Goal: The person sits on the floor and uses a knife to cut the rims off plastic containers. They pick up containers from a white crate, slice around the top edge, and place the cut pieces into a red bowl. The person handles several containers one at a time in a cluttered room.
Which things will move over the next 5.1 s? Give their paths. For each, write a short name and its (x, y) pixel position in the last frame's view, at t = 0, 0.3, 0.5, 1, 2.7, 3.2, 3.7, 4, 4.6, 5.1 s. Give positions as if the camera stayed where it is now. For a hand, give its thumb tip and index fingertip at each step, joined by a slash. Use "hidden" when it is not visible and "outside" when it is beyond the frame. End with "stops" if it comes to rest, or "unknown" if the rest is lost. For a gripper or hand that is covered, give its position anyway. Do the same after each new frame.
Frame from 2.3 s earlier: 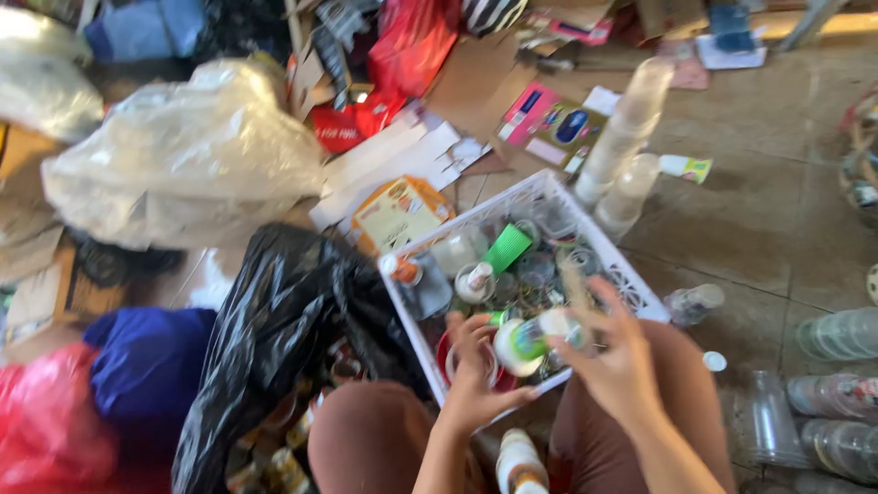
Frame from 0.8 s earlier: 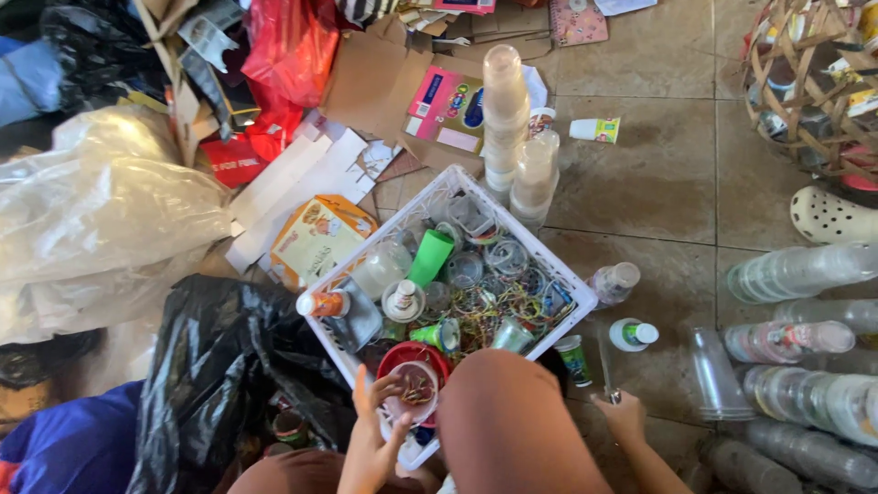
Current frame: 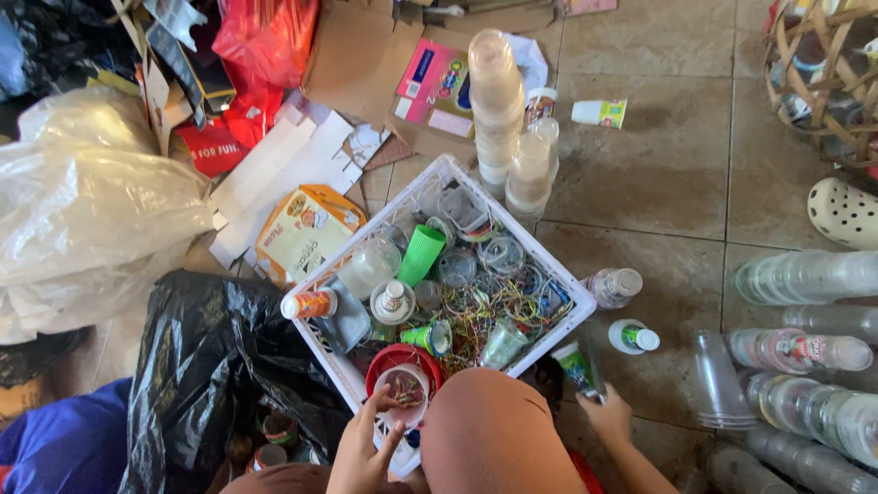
metal knife: (593, 368) (673, 385) (699, 351) (705, 371) hidden (807, 449) (782, 388) (562, 401) (520, 370) (502, 401)
white cup with green label: (575, 366) (631, 381) (662, 358) (637, 356) (637, 356) (637, 356) (637, 356) hidden hidden hidden
green printed plastic cup: (427, 336) (427, 336) (427, 336) (427, 336) (432, 327) (427, 326) (432, 344) (417, 480) (423, 473) (392, 477)
left hand: (402, 422)/(387, 390) (406, 421)/(391, 388) (406, 419)/(391, 387) (406, 418)/(388, 389) (443, 347)/(439, 315) (444, 339)/(443, 320) (412, 349)/(401, 310) outside/(373, 428) outside/(357, 457) outside/(361, 431)
right hand: (581, 399)/(592, 396) (648, 414)/(672, 425) (673, 381)/(703, 378) (696, 378)/(697, 391) unknown

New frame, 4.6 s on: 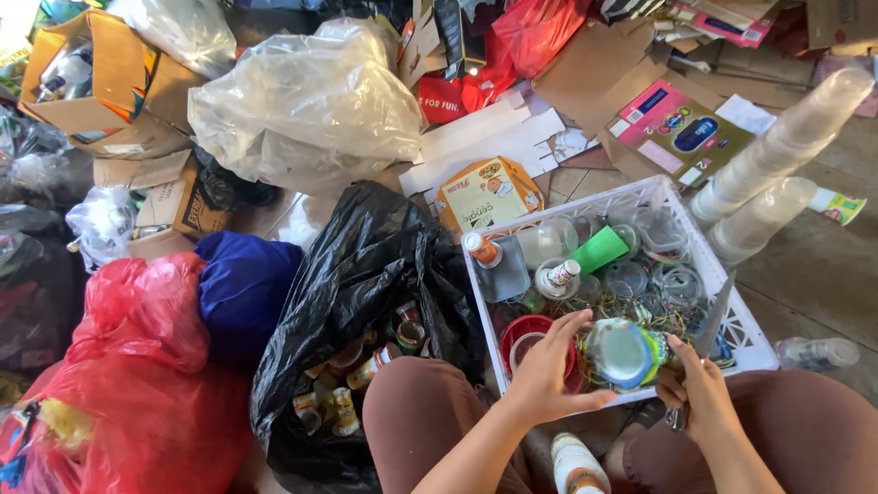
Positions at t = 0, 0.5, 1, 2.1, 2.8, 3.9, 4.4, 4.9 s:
metal knife: (708, 336) (685, 351) (665, 355) (631, 370) (633, 369) (600, 348) (595, 341) (589, 348)
green printed plastic cup: (634, 353) (593, 351) (583, 351) (576, 358) (565, 381) (570, 367) (571, 361) (561, 367)
clear cup with blue rim: (619, 351) (607, 345) (594, 348) (587, 349) hidden hidden hidden hidden
left hand: (612, 398)/(587, 313) (605, 379)/(576, 305) (593, 378)/(580, 311) (598, 370)/(575, 337) (586, 360)/(571, 345) (580, 357)/(571, 366) (582, 358)/(566, 347) (577, 357)/(555, 344)
right hand: (674, 341)/(684, 362) (643, 350)/(638, 336) (617, 372)/(614, 357) (607, 368)/(602, 360) (606, 372)/(603, 364) (590, 372)/(589, 364) (587, 358)/(594, 371) (584, 366)/(586, 370)

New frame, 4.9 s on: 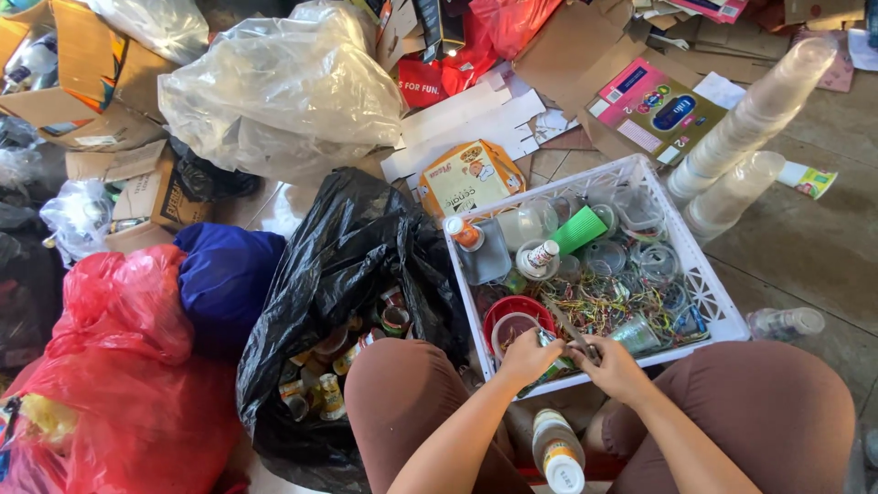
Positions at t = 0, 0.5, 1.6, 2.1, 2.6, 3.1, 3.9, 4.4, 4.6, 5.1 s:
metal knife: (575, 336) (649, 297) (664, 316) (666, 311) (655, 320) (641, 343) (632, 326) stops
green printed plastic cup: (549, 357) (577, 358) (603, 268) stops
clear cup with blue rim: hidden (602, 324) (584, 333) (584, 318) (588, 324) (579, 345) (601, 364) (607, 362) stops
left hand: (563, 346)/(543, 334) (597, 375)/(570, 349) (593, 353)/(581, 300) (589, 343)/(572, 292) (557, 310)/(567, 310) (561, 305)/(588, 323) (605, 397)/(602, 330) (605, 385)/(604, 354) (605, 379)/(604, 360) (598, 372)/(604, 363)
right hand: (571, 354)/(573, 358) (626, 316)/(632, 334) (616, 327)/(618, 322) (623, 324)/(616, 323) (619, 319)/(615, 317) (611, 326)/(610, 322) (639, 320)/(607, 346) (602, 377)/(622, 325) (607, 367)/(620, 327) (630, 341)/(621, 332)

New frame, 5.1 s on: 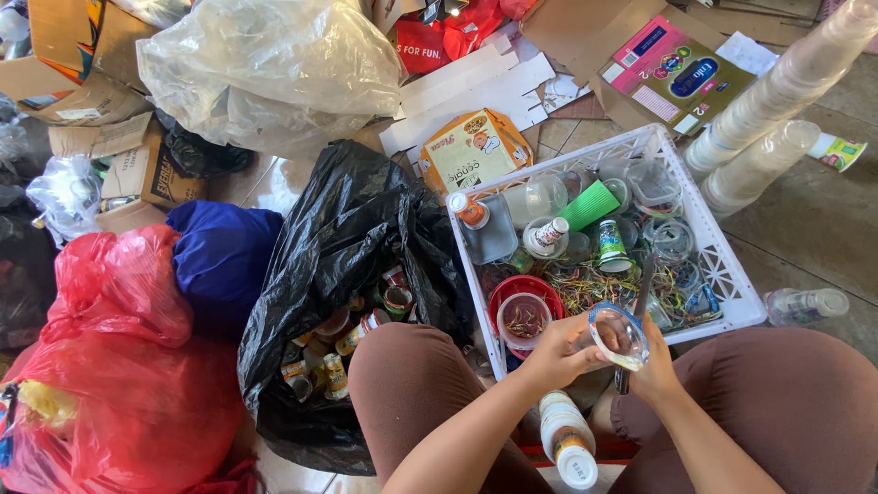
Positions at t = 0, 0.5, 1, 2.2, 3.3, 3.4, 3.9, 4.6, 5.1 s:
metal knife: (641, 302) (638, 301) (643, 316) hidden (656, 319) (649, 326) (622, 318) (663, 339) (675, 329)
clear cup with blue rim: (615, 336) (601, 323) (613, 342) (594, 329) (612, 341) (606, 336) (579, 319) (597, 333) (612, 357)
left hand: (610, 357)/(615, 347) (591, 336)/(609, 333) (607, 355)/(617, 340) (577, 332)/(603, 308) (604, 349)/(621, 344) (600, 345)/(614, 335) (580, 334)/(583, 308) (611, 364)/(601, 307) (622, 387)/(612, 330)
right hand: (638, 320)/(629, 310) (642, 297)/(627, 345) (623, 342)/(645, 301) (645, 312)/(627, 348) (670, 321)/(621, 337) (665, 321)/(623, 349) (637, 322)/(612, 361) (632, 336)/(633, 336) (638, 355)/(646, 374)

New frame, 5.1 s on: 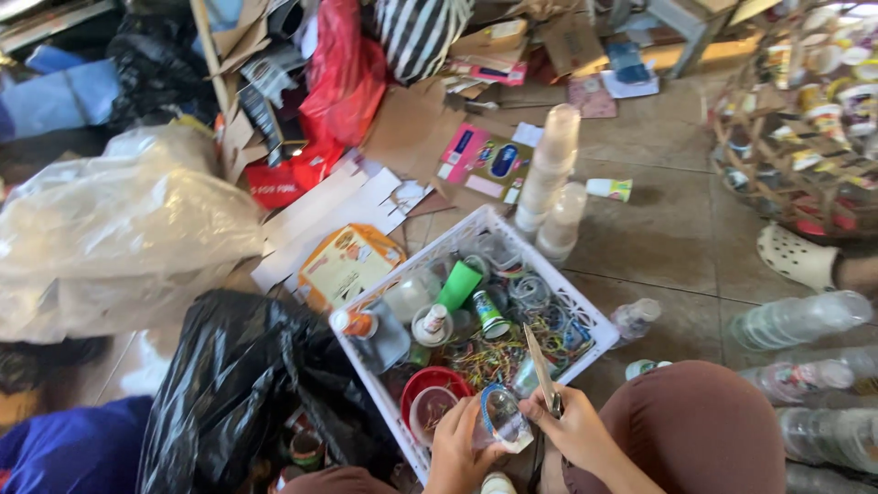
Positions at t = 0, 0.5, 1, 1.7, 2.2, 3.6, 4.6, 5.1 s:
metal knife: (540, 370) (571, 375) (568, 382) (563, 406) (563, 404) (520, 413) (541, 407) (511, 397)
clear cup with blue rim: (501, 419) (488, 405) (503, 426) (519, 433) (524, 433) (469, 397) (499, 427) (467, 412)
left hand: (513, 446)/(489, 395) (502, 433)/(479, 384) (510, 455)/(497, 404) (537, 472)/(523, 412) (537, 465)/(534, 441) (487, 414)/(477, 384) (518, 463)/(468, 410) (491, 433)/(439, 401)
right hand: (522, 406)/(535, 420) (536, 412)/(547, 423) (559, 418)/(540, 394) (573, 410)/(547, 432) (572, 404)/(545, 429) (535, 421)/(547, 462) (546, 403)/(530, 433) (518, 402)/(510, 434)

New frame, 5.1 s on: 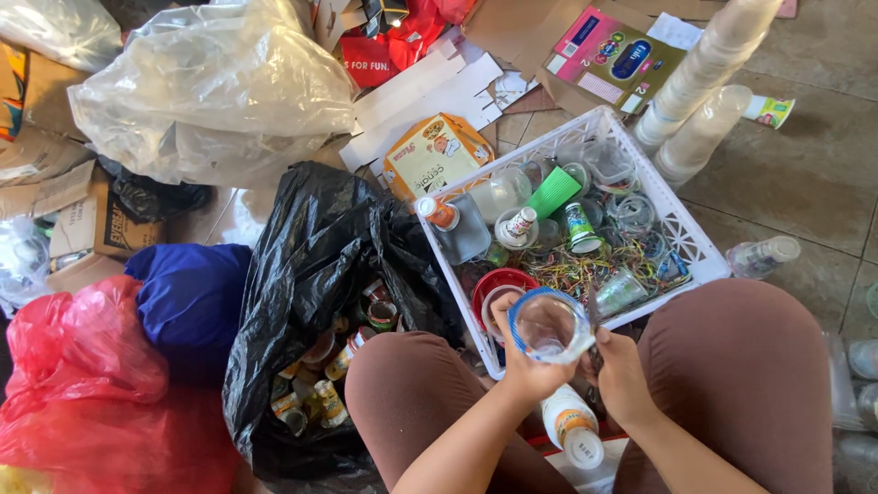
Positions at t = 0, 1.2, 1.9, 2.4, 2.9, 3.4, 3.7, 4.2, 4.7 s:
metal knife: (594, 325) (612, 307) (607, 297) (596, 299) (563, 300) (597, 322) (616, 307) (596, 296) (579, 298)
clear cup with blue rim: (549, 327) (570, 317) (569, 310) (557, 303) (520, 286) (559, 303) (581, 318) (561, 301) (538, 286)
left hand: (577, 349)/(530, 306) (593, 343)/(549, 281) (586, 337)/(545, 282) (579, 322)/(541, 273) (540, 294)/(504, 262) (581, 321)/(534, 268) (601, 350)/(564, 277) (587, 324)/(546, 265) (567, 301)/(515, 255)
right hand: (601, 331)/(583, 359) (618, 290)/(591, 318) (615, 289)/(590, 321) (610, 293)/(595, 341) (577, 302)/(582, 352) (611, 289)/(591, 332) (639, 282)/(603, 323) (623, 287)/(597, 341) (607, 291)/(591, 346)

